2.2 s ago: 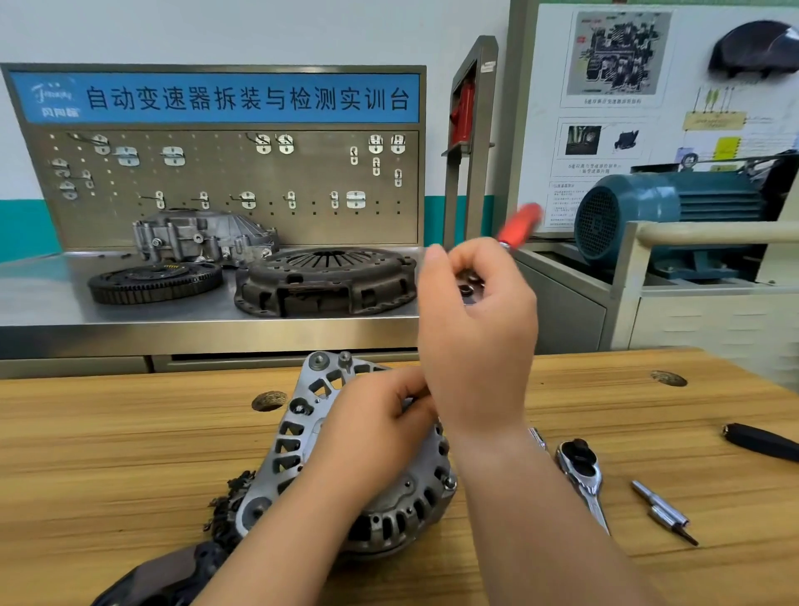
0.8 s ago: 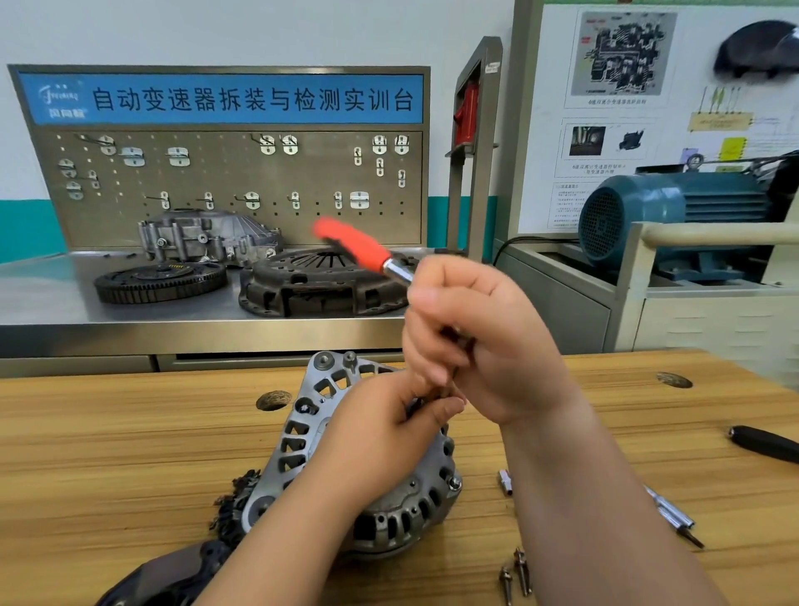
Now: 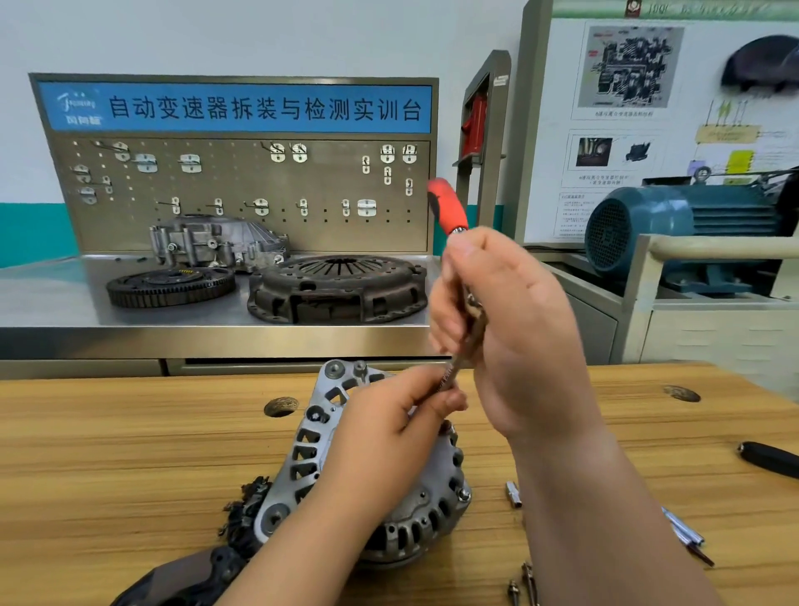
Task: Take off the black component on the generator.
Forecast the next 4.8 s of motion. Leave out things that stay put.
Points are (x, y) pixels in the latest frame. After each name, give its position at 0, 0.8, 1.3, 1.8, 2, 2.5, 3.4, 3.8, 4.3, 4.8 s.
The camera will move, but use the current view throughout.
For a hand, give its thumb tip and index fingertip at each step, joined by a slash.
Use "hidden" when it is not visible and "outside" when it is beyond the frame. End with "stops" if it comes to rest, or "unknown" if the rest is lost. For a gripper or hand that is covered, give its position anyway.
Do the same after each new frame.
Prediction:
red-handled ratchet wrench with extension bar: (458, 232) (401, 246) (395, 243) (396, 244) (405, 247) (412, 250) (417, 253) (413, 252) stops
left hand: (451, 385)/(465, 404) (388, 357)/(404, 383) (387, 355)/(403, 381) (388, 358)/(405, 382) (394, 361)/(408, 386) (397, 360)/(411, 388) (400, 364)/(416, 387) (399, 364)/(415, 387) (400, 365)/(415, 385) (402, 364)/(416, 380)
right hand: (450, 243)/(443, 282) (420, 396)/(460, 420) (465, 451)/(457, 430) (430, 415)/(443, 406) (422, 418)/(458, 426) (440, 418)/(451, 416) (432, 403)/(454, 410) (430, 403)/(458, 413) stops

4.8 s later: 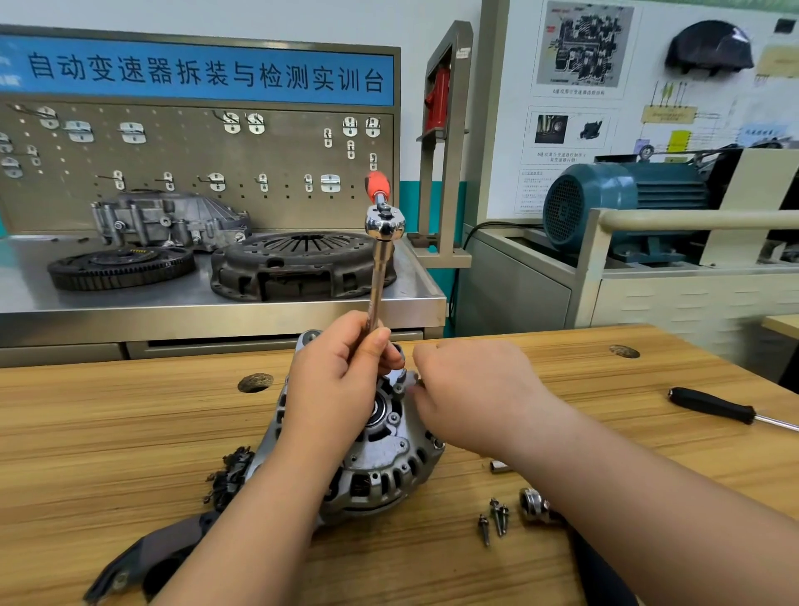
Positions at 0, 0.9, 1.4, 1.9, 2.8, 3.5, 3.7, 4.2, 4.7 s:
red-handled ratchet wrench with extension bar: (385, 222) (410, 233) (455, 209) (453, 232) (434, 239) (450, 267) (433, 260) (389, 234) (401, 232)
left hand: (380, 328)/(394, 342) (415, 338)/(424, 356) (409, 323)/(438, 320) (398, 324)/(426, 327) (404, 343)/(435, 340) (401, 342)/(432, 339) (410, 362)/(442, 351) (433, 364)/(447, 375) (436, 364)/(451, 383)
right hand: (409, 369)/(433, 374) (456, 220)/(423, 235) (468, 203)/(463, 222) (466, 223)/(458, 242) (449, 234)/(432, 249) (429, 252)/(392, 246) (415, 245)/(392, 231) (402, 243)/(400, 239) (403, 210)/(426, 280)

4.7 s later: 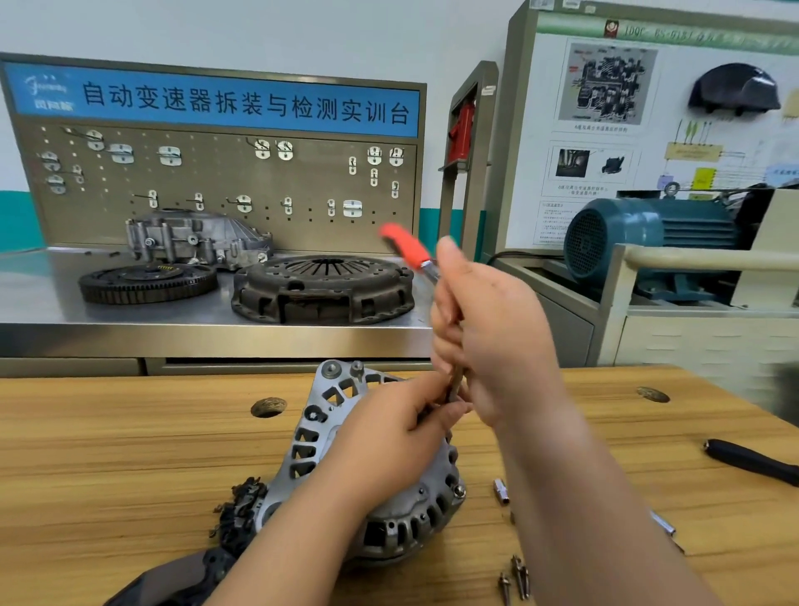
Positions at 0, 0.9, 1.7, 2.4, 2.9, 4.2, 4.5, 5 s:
red-handled ratchet wrench with extension bar: (429, 269) (438, 267) (436, 259) (512, 266) (523, 268) (397, 298) (479, 262) (487, 262)
left hand: (458, 404)/(475, 427) (448, 403)/(484, 445) (453, 400)/(488, 442) (436, 409)/(485, 451) (446, 406)/(478, 446) (460, 401)/(467, 422) (460, 398)/(465, 415) (456, 402)/(476, 424)
right hand: (434, 248)/(455, 320) (435, 275)/(429, 313) (433, 287)/(431, 328) (449, 296)/(460, 327) (447, 301)/(462, 320) (403, 325)/(442, 329) (432, 305)/(457, 318) (438, 301)/(457, 315)

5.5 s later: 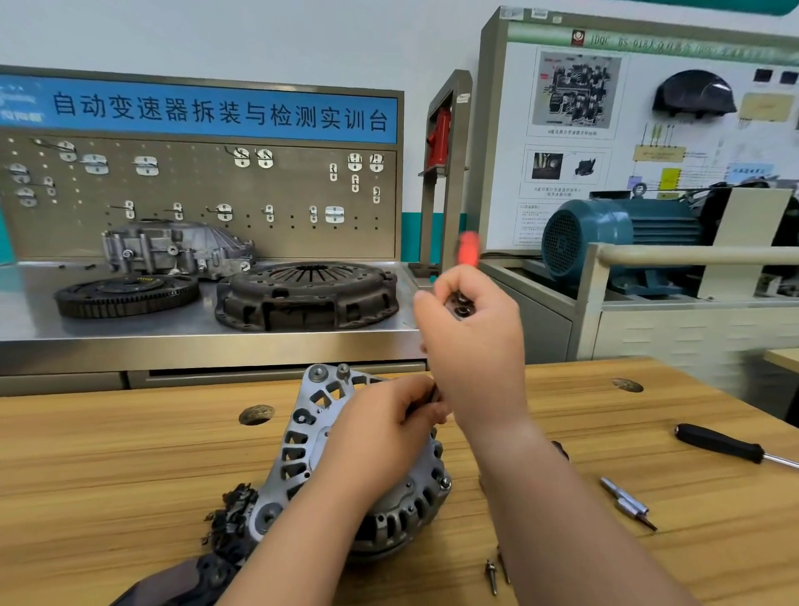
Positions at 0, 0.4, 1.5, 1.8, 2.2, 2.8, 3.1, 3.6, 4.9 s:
red-handled ratchet wrench with extension bar: (467, 267) (455, 259) (495, 268) (383, 297) (416, 274) (384, 314) (478, 269) (492, 270) (386, 297)
left hand: (439, 400)/(457, 419) (432, 399)/(446, 424) (441, 400)/(449, 423) (441, 401)/(453, 419) (442, 402)/(453, 411) (446, 403)/(452, 419) (445, 398)/(453, 414) (445, 400)/(452, 414) (443, 402)/(438, 424)
right hand: (420, 310)/(437, 323) (415, 298)/(434, 319) (436, 286)/(450, 318) (393, 313)/(423, 323) (406, 321)/(435, 327) (397, 338)/(429, 335) (435, 300)/(449, 319) (433, 302)/(451, 320) (393, 313)/(426, 337)

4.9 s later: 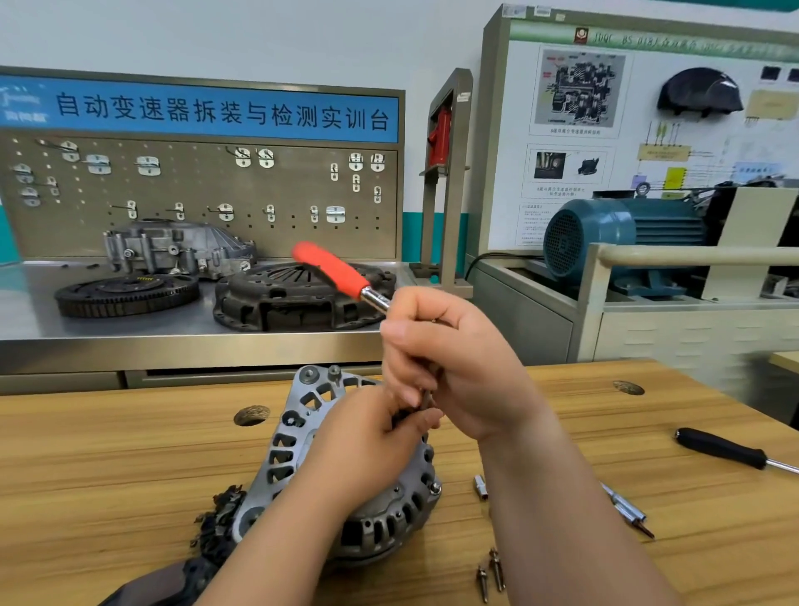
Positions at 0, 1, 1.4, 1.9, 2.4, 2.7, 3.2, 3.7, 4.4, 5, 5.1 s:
red-handled ratchet wrench with extension bar: (375, 299) (391, 296) (416, 280) (445, 267) (428, 269) (466, 263) (460, 262) (427, 268) (488, 274) (456, 265) (419, 275)
left hand: (435, 406)/(428, 428) (437, 408)/(433, 433) (441, 408)/(434, 433) (437, 408)/(442, 430) (440, 404)/(439, 424) (435, 404)/(449, 421) (436, 404)/(442, 425) (437, 405)/(445, 428) (430, 407)/(449, 426) (440, 408)/(449, 424) (440, 408)/(444, 432)
right hand: (378, 315)/(410, 340) (391, 325)/(426, 344) (409, 307)/(440, 331) (419, 293)/(438, 323) (418, 285)/(434, 324) (447, 277)/(443, 324) (430, 282)/(435, 325) (430, 294)/(436, 329) (438, 294)/(446, 324) (428, 296)/(440, 323) (419, 304)/(441, 324)

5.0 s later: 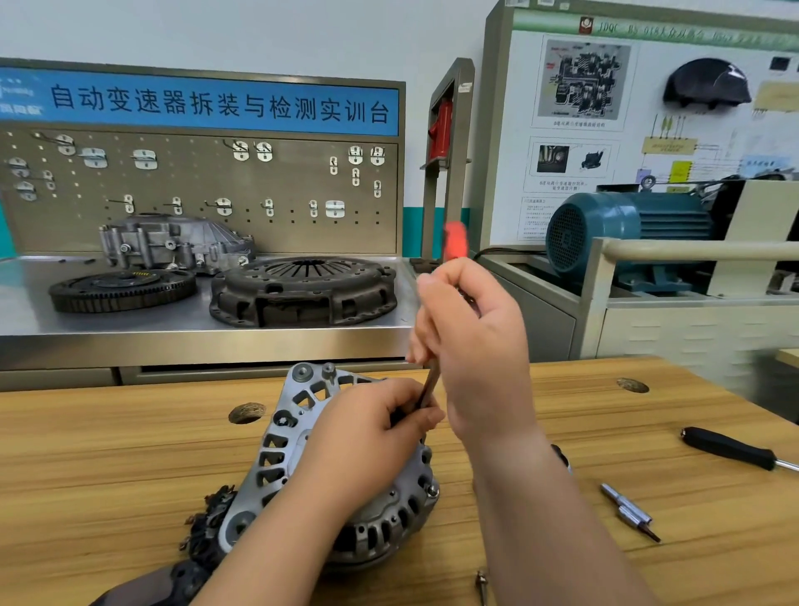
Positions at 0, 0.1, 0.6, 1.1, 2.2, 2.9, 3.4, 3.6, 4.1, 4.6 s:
red-handled ratchet wrench with extension bar: (456, 257) (416, 268) (422, 265) (443, 259) (384, 287) (453, 258) (484, 263) (429, 258) (443, 257) (485, 266)
left hand: (438, 408)/(448, 425) (439, 407)/(443, 433) (438, 404)/(450, 426) (435, 404)/(435, 426) (434, 404)/(429, 431) (424, 405)/(449, 441) (424, 406)/(444, 438) (432, 405)/(433, 424) (431, 405)/(430, 429) (426, 409)/(450, 433)
right hand: (425, 290)/(438, 318) (415, 297)/(439, 319) (420, 289)/(438, 317) (412, 293)/(428, 320) (388, 318)/(418, 331) (421, 286)/(421, 318) (423, 282)/(428, 318) (398, 298)/(413, 324) (399, 292)/(420, 321) (430, 277)/(436, 316)

